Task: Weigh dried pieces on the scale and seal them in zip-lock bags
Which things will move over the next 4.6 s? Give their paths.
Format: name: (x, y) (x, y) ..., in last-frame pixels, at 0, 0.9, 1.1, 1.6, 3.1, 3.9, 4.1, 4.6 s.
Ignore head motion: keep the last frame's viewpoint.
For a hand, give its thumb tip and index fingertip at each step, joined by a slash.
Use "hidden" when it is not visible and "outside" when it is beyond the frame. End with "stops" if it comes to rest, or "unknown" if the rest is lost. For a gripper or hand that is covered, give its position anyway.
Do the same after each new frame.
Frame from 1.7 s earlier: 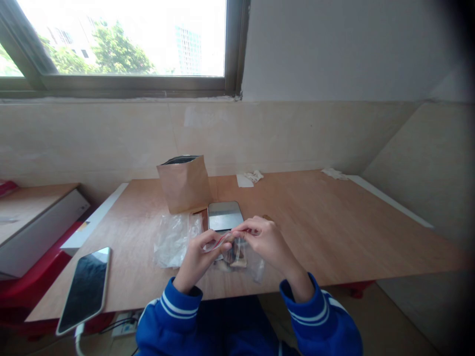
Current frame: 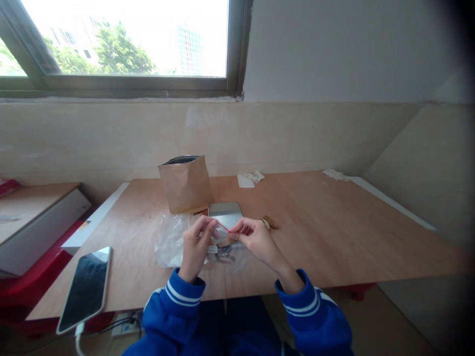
clear zip-lock bag filled with dried pieces: (225, 252) (221, 253) (220, 253) (222, 252) (224, 247) (217, 241) (218, 242) (221, 246)
left hand: (215, 223)/(217, 231) (218, 222)/(218, 228) (217, 224)/(217, 230) (218, 230)/(220, 228) (227, 234)/(228, 234) (204, 222)/(206, 222) (205, 223)/(206, 222) (219, 233)/(218, 230)
right hand: (228, 234)/(230, 236) (226, 229)/(225, 236) (225, 235)/(222, 235) (232, 234)/(230, 238) (239, 232)/(235, 237) (238, 234)/(239, 236) (242, 228)/(237, 224) (237, 231)/(236, 231)

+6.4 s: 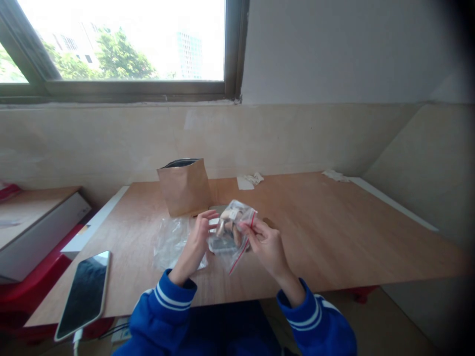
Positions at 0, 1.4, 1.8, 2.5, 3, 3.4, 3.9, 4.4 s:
clear zip-lock bag filled with dried pieces: (232, 232) (231, 224) (227, 225) (235, 221) (229, 219) (227, 219) (225, 221) (222, 218)
left hand: (206, 219)/(216, 214) (238, 246)/(220, 220) (232, 236)/(213, 219) (232, 242)/(227, 223) (226, 241)/(216, 220) (228, 241)/(215, 219) (224, 243)/(216, 225) (216, 242)/(213, 227)
right hand: (245, 226)/(242, 227) (245, 230)/(246, 225) (238, 242)/(237, 251) (241, 235)/(236, 243) (238, 234)/(234, 239) (236, 234)/(232, 237) (228, 239)/(225, 236) (228, 241)/(227, 242)

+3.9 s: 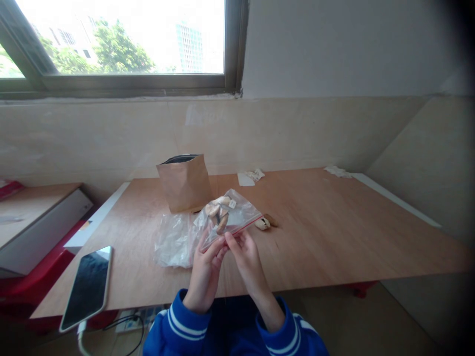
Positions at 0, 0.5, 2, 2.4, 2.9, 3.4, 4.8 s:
clear zip-lock bag filled with dried pieces: (225, 217) (222, 214) (217, 249) (218, 254) (218, 249) (217, 250) (221, 250)
left hand: (224, 238)/(216, 220) (216, 237)/(213, 222) (202, 245)/(195, 226) (208, 247)/(210, 247) (216, 244)/(217, 239) (213, 239)/(213, 235) (215, 243)/(215, 240)
right hand: (228, 233)/(225, 231) (227, 236)/(227, 237) (236, 236)/(230, 243) (228, 246)/(221, 241) (230, 235)/(221, 239) (222, 238)/(222, 242) (238, 235)/(234, 244)

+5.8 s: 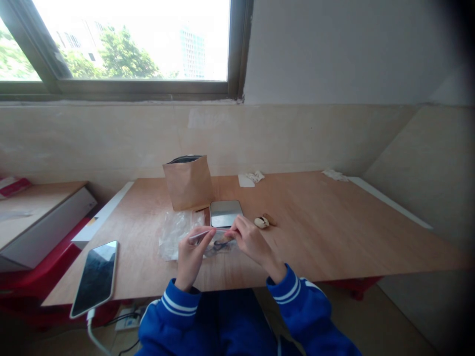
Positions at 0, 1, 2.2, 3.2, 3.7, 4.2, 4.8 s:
clear zip-lock bag filled with dried pieces: (221, 242) (225, 243) (223, 236) (228, 232) (231, 231) (229, 230) (271, 202)
left hand: (214, 233)/(215, 232) (217, 232)/(218, 232) (203, 223)/(217, 232) (201, 214)/(213, 227) (200, 212)/(218, 220) (196, 215)/(214, 221) (175, 204)/(158, 198)
right hand: (228, 230)/(233, 237) (239, 227)/(238, 234) (232, 227)/(229, 223) (242, 221)/(242, 222) (255, 215)/(252, 225) (251, 223)/(240, 222) (281, 192)/(282, 196)

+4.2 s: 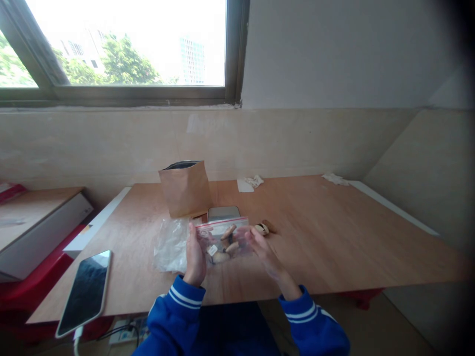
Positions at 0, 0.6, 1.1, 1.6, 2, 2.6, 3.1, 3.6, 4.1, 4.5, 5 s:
clear zip-lock bag filled with dried pieces: (225, 242) (271, 208) (275, 206) (283, 205) stops
brown kraft paper pouch: (186, 190) (186, 190) (186, 190) (186, 188) (188, 201) (193, 210) (193, 213) (194, 214) (193, 216) (193, 214) (195, 218)
small bunch of pale and tan dried pieces: (264, 228) (264, 228) (264, 228) (261, 224) (227, 205) (221, 207) stops
left hand: (193, 224)/(211, 230) (172, 212)/(154, 205) (184, 211)/(172, 203) (182, 213)/(175, 209) (179, 219)/(174, 213) (178, 221)/(175, 214) stops
right hand: (249, 233)/(238, 230) (281, 198)/(282, 201) (269, 213)/(264, 210) (258, 231)/(257, 224) (225, 213)/(224, 207) (232, 205)/(230, 197) (194, 223)/(186, 217) (187, 214)/(183, 210) (195, 229)/(192, 227) (210, 224)/(197, 217) (249, 214)/(247, 207)

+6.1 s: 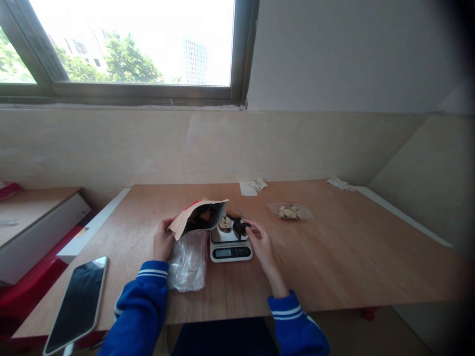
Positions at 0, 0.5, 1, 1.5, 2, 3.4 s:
brown kraft paper pouch: (196, 218) (196, 218) (196, 218) (196, 215) (179, 195) (175, 195)
small bunch of dark and brown dried pieces: (238, 228) (224, 233) (226, 232) (229, 230) stops
left hand: (178, 229)/(175, 221) (178, 229)/(174, 221) (178, 230)/(175, 221) (178, 229)/(175, 222) (174, 223)/(168, 223) (187, 253)/(189, 250)
right hand: (247, 227)/(244, 221) (226, 234)/(218, 230) (228, 240)/(219, 240) (243, 228)/(235, 229) (251, 235)/(242, 235) (261, 250)/(253, 251)

